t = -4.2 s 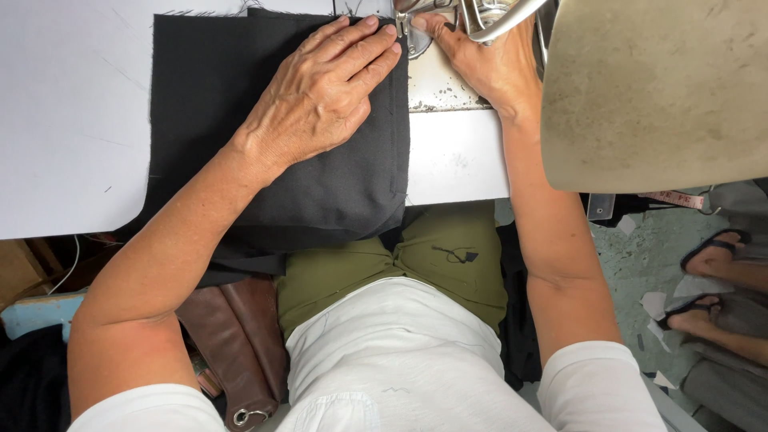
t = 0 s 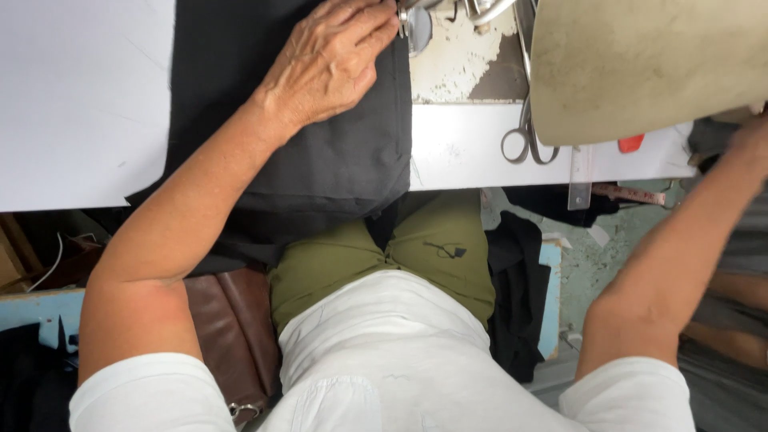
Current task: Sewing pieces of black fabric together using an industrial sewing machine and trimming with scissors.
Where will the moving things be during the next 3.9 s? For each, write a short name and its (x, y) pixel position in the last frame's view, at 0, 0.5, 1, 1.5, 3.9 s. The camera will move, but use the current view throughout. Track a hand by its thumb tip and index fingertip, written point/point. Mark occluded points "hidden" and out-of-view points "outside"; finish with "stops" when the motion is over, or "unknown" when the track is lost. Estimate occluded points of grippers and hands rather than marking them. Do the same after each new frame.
black fabric piece: (288, 126) (289, 121) (257, 127) (274, 131) (266, 137)
large metal scissors: (528, 106) (528, 106) (528, 106) (528, 124) (492, 125)
left hand: (371, 43)/(395, 19) (386, 54)/(398, 20) (341, 89)/(349, 56) (361, 70)/(342, 40) (355, 76)/(330, 53)

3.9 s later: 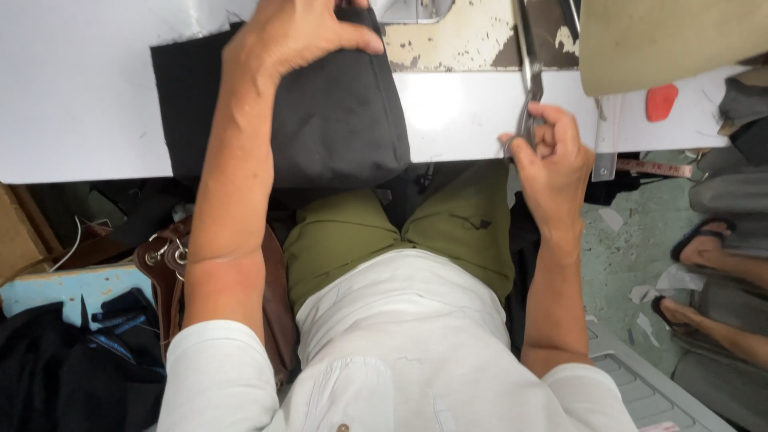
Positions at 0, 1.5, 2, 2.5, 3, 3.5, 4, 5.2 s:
black fabric piece: (288, 110) (224, 158) (305, 105) (307, 122) (290, 93) (294, 83) (287, 94) (282, 100)
large metal scissors: (532, 89) (554, 58) stops
left hand: (379, 44)/(353, 19) (269, 47)/outside (370, 4)/outside (379, 28)/outside (394, 50)/(411, 26) (381, 65)/(411, 54) (372, 62)/(402, 57) (374, 65)/(403, 69)
right hand: (510, 137)/(529, 111) (379, 237)/(381, 230) (414, 162)/(408, 170) (401, 187)/(406, 192) (393, 164)/(381, 155) (437, 48)/(420, 16) (431, 91)/(427, 85) (405, 107)/(416, 85)

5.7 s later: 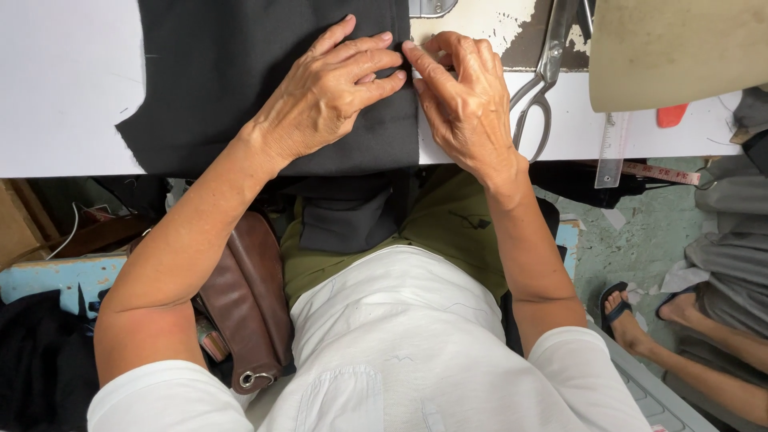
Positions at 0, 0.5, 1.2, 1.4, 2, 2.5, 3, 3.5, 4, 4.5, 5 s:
black fabric piece: (276, 96) (277, 99) (277, 82) (278, 79) (285, 84) (299, 74) (300, 66) (299, 68) (297, 75) (300, 60) (300, 58)
left hand: (376, 77)/(400, 81) (368, 72)/(410, 52) (367, 82)/(410, 62) (363, 64)/(408, 43) (375, 56)/(416, 37) (387, 27)/(431, 5) (390, 24)/(433, 3) (389, 45)/(430, 24) (386, 41)/(428, 21) (392, 22)/outside (394, 23)/outside
right hand: (424, 73)/(408, 43) (420, 72)/(407, 53) outside outside/(541, 20) outside outside outside outside outside outside outside

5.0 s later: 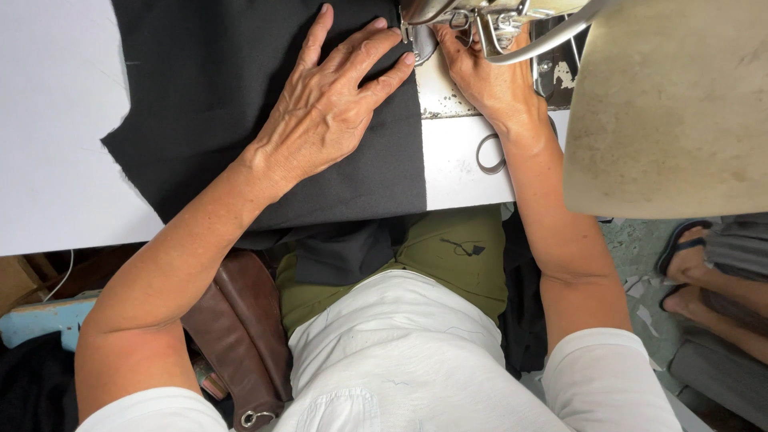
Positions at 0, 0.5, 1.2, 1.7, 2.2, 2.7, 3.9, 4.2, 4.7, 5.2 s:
black fabric piece: (274, 122) (273, 131) (268, 123) (265, 130) (272, 139) (304, 165) (301, 176) (307, 171) (287, 166) (276, 147)
left hand: (369, 78)/(412, 56) (369, 80)/(412, 57) (369, 76)/(408, 52) (364, 72)/(405, 51) (370, 79)/(408, 56) (237, 116)/(207, 100) (229, 120)/(260, 118) (284, 106)/(311, 97) (374, 96)/(403, 80) (376, 94)/(398, 81)
right hand: (441, 19)/(458, 24) (445, 11)/(444, 17) (493, 80)/(488, 70) (696, 131)/(704, 128) (767, 146)/outside (443, 220)/(449, 207) (387, 230)/(410, 252) (390, 225)/(415, 249) (381, 244)/(409, 259) (443, 124)/(428, 120)

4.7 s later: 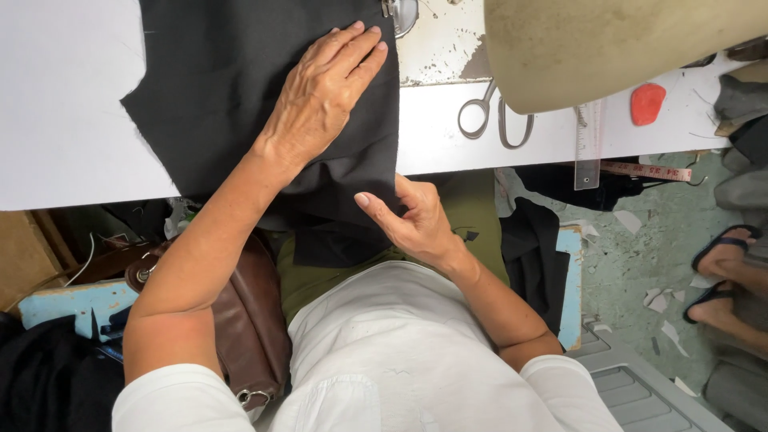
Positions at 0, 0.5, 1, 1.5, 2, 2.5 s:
black fabric piece: (276, 120) (269, 110) (268, 112) (267, 113) (268, 106) (267, 106)
right hand: (362, 194)/(390, 211) (418, 82)/(405, 80) (425, 67)/(395, 44) (439, 62)/(404, 38) (433, 63)/(388, 38) (430, 57)/(389, 39)

